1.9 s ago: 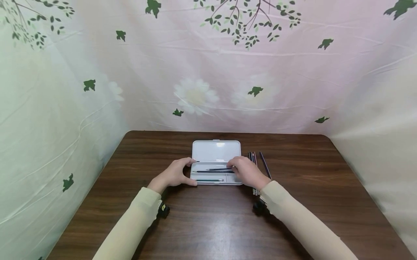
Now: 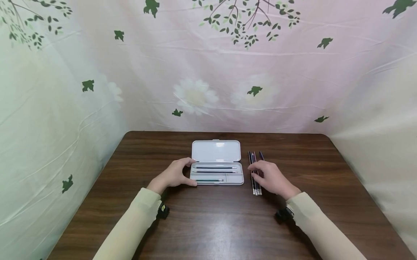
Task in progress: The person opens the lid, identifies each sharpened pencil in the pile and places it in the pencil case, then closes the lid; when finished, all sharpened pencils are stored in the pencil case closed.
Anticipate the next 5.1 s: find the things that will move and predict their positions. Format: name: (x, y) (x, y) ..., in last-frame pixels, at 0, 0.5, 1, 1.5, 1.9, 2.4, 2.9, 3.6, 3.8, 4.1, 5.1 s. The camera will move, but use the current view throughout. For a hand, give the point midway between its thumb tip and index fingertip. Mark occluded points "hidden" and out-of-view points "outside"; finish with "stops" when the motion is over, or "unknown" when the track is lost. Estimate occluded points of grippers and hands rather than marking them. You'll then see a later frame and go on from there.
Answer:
dark striped sharpened pencil: (255, 173) (255, 173) (256, 173) (257, 173) (257, 173) (259, 173) (260, 171) (256, 166) (250, 166) (242, 167) (215, 169)
right hand: (254, 173) (257, 174) (260, 173) (260, 173) (260, 173) (263, 175) (266, 174) (263, 171) (256, 170) (249, 170) (224, 168)

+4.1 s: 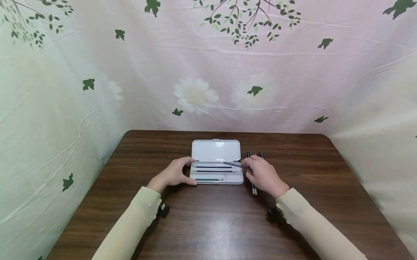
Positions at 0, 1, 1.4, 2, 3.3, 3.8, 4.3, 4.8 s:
dark striped sharpened pencil: (242, 166) (215, 168) stops
right hand: (249, 169) (224, 167) (224, 168) (243, 164) (243, 161) (244, 155) (244, 153) (241, 159)

